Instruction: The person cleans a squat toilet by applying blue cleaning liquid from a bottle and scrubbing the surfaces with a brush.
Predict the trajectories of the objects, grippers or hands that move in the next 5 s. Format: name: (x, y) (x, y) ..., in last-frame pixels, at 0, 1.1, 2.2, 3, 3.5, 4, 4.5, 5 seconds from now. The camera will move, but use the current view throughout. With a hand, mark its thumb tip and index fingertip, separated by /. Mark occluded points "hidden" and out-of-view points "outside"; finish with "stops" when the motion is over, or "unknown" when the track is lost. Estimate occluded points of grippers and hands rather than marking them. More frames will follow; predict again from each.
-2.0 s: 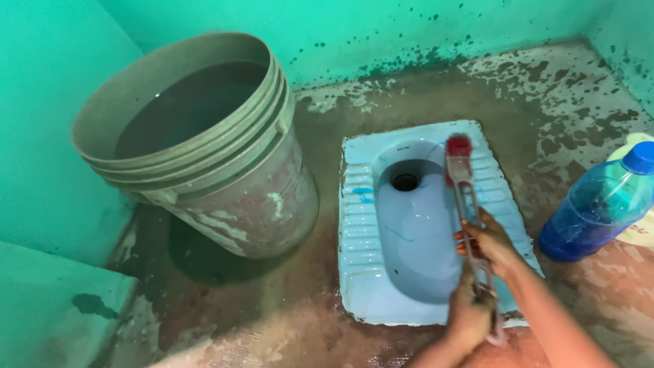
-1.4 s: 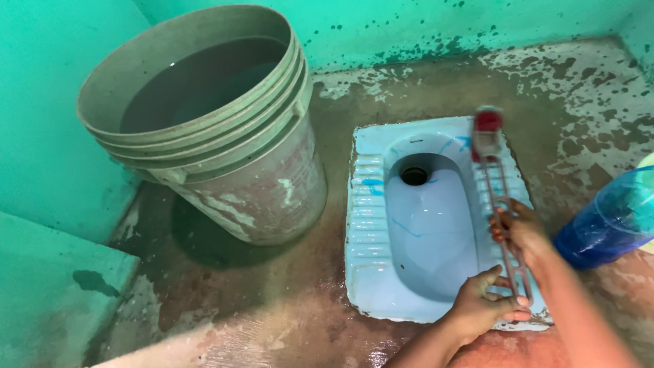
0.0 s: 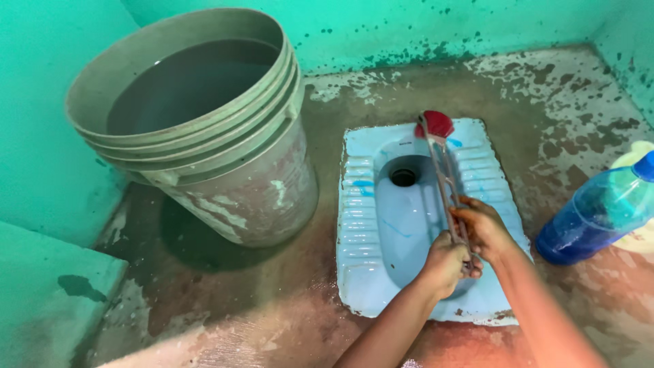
toilet brush with red bristles and pink handle: (446, 187) (419, 186) (441, 215) (426, 237) (401, 230) (428, 238) (385, 221) (405, 222)
left hand: (467, 252)/(470, 240) (419, 241)/(420, 242) (433, 247)/(430, 250) (430, 266)/(414, 217) (399, 236)/(403, 213) (420, 247)/(426, 238) (391, 220)/(398, 210) (405, 221)/(407, 207)
right hand: (454, 208)/(449, 201) (409, 203)/(414, 196) (447, 236)/(444, 230) (429, 260)/(429, 233) (438, 253)/(410, 229) (415, 259)/(425, 254) (372, 270)/(395, 268) (414, 255)/(436, 260)

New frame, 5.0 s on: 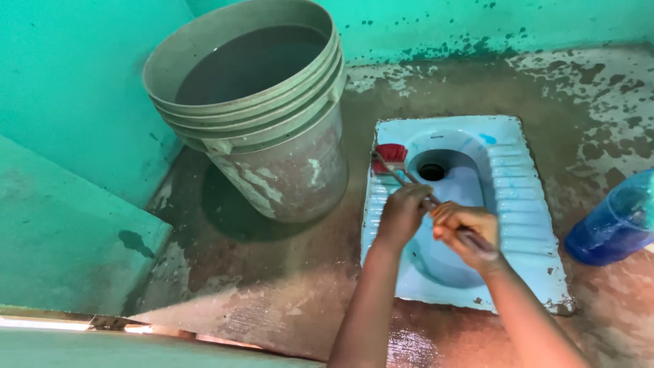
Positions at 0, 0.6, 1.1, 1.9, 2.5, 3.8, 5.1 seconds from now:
toilet brush with red bristles and pink handle: (427, 199) (468, 202) (477, 195) (472, 194) (497, 199) (481, 196) (481, 201)
left hand: (427, 200)/(430, 187) (470, 209)/(467, 187) (470, 202)/(476, 186) (460, 195)/(465, 176) (469, 197)/(475, 182) (461, 195)/(463, 180) (458, 197)/(455, 182)
right hand: (433, 226)/(454, 232) (555, 219)/(550, 230) (567, 210)/(560, 219) (540, 212)/(535, 223) (570, 210)/(563, 216) (546, 209)/(543, 219) (567, 213)/(561, 215)

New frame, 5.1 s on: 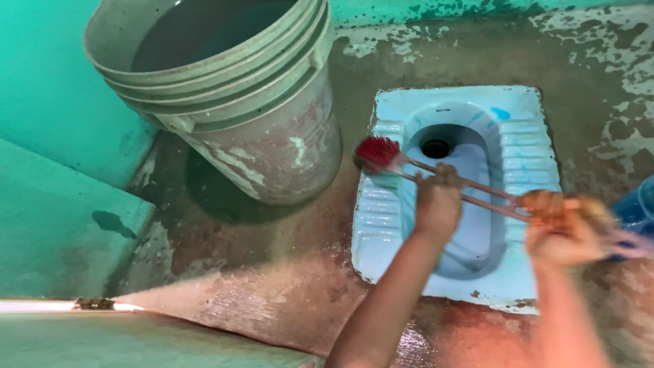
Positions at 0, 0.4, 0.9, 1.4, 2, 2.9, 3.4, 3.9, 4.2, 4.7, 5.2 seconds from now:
toilet brush with red bristles and pink handle: (480, 194) (479, 196) (485, 202) (492, 204) (497, 205) (435, 189) (405, 196) (439, 212) (443, 186) (424, 199) (425, 211)
left hand: (454, 188)/(453, 170) (459, 189)/(449, 175) (454, 198)/(440, 175) (463, 204)/(449, 182) (465, 201)/(456, 179) (402, 185)/(412, 169) (406, 204)/(413, 203) (479, 248)/(456, 226) (527, 276)/(489, 245) (471, 274)/(460, 265) (457, 252)/(447, 250)
right hand: (580, 213)/(573, 215) (582, 211)/(576, 227) (594, 210)/(585, 230) (606, 206)/(601, 220) (613, 211)/(607, 231) (439, 233)/(445, 241) (454, 247)/(439, 203) (433, 210)/(430, 202) (431, 193)/(433, 188) (417, 199)/(419, 196) (418, 211)/(417, 206)

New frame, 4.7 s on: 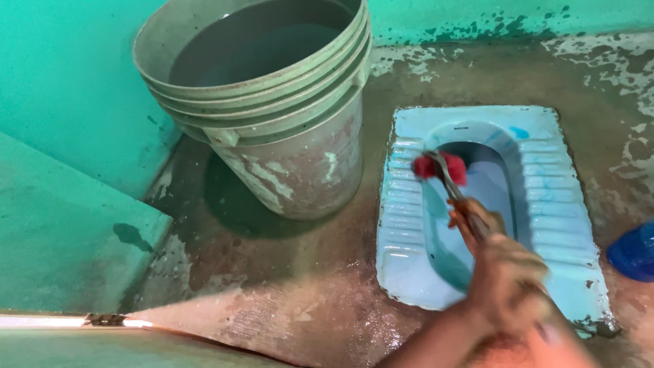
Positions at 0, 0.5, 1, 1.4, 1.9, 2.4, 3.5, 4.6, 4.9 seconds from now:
toilet brush with red bristles and pink handle: (470, 220) (469, 232) (482, 223) (482, 235) (475, 232) (468, 227) (461, 238) (477, 210) (461, 229)
left hand: (535, 302)/(520, 291) (515, 277)/(500, 274) (535, 293)/(525, 285) (538, 300)/(524, 293) (519, 277)/(503, 276) (488, 249)/(478, 256) (507, 251)/(493, 264) (504, 221)/(496, 224) (488, 230)/(481, 232)
right hand: (456, 218)/(458, 215) (456, 231)/(454, 225) (462, 217)/(461, 213) (458, 227)/(459, 226) (447, 219)/(451, 218) (447, 214)/(444, 201) (443, 253)/(450, 244) (445, 231)/(447, 229) (438, 243)/(448, 239)

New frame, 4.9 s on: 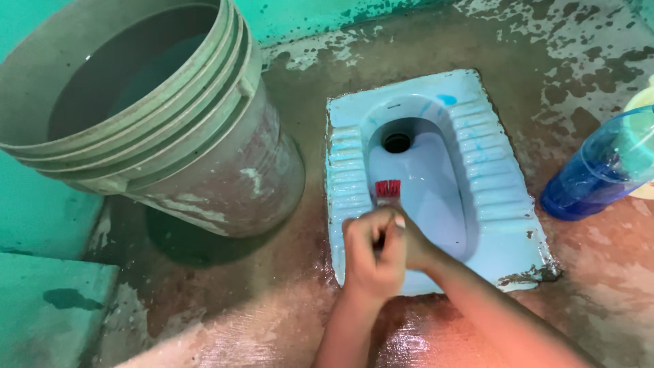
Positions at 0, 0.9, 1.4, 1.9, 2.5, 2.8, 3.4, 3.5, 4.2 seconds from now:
toilet brush with red bristles and pink handle: (384, 220) (406, 204) (406, 200) (418, 205) (423, 213) (412, 196) (401, 197) (408, 189) (404, 202)
left hand: (396, 220)/(391, 224) (412, 237)/(402, 247) (386, 234)/(381, 243) (431, 255)/(424, 256) (467, 280)/(455, 277) (442, 242)/(424, 215) (423, 231)/(423, 220) (420, 219)/(419, 211) (410, 211)/(408, 207)
right hand: (374, 235)/(384, 229) (391, 237)/(392, 229) (375, 235)/(380, 222) (395, 228)/(410, 228) (442, 210)/(437, 213) (432, 216)/(427, 215) (416, 228)/(410, 224) (414, 216)/(412, 217) (424, 248)/(426, 230)

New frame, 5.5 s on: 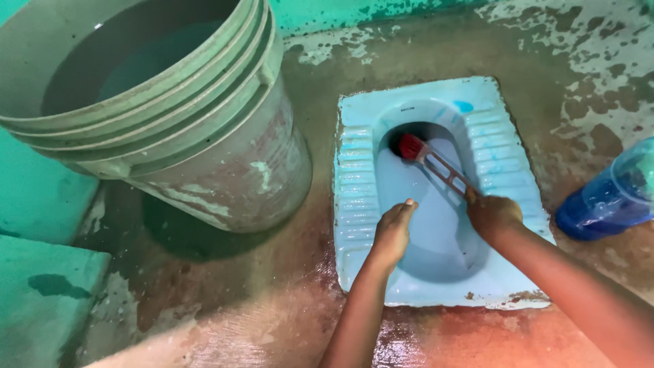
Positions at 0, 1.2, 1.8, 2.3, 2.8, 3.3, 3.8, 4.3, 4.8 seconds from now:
toilet brush with red bristles and pink handle: (455, 182) (413, 208) (384, 186) (388, 185) (409, 180) (484, 165) (515, 169) (438, 185) (478, 181)
left hand: (407, 203)/(414, 206) (436, 222)/(432, 223) (394, 205)/(404, 202) (410, 206)/(415, 203) (421, 210)/(423, 207) (425, 213)/(428, 208) (430, 216)/(433, 209) (442, 215)/(446, 207) (472, 235)/(463, 218)
right hand: (486, 213)/(474, 186) (423, 262)/(418, 245) (399, 225)/(403, 190) (414, 232)/(414, 198) (425, 223)/(422, 191) (480, 214)/(482, 186) (510, 221)/(517, 189) (447, 236)/(454, 200) (460, 186)/(459, 183)

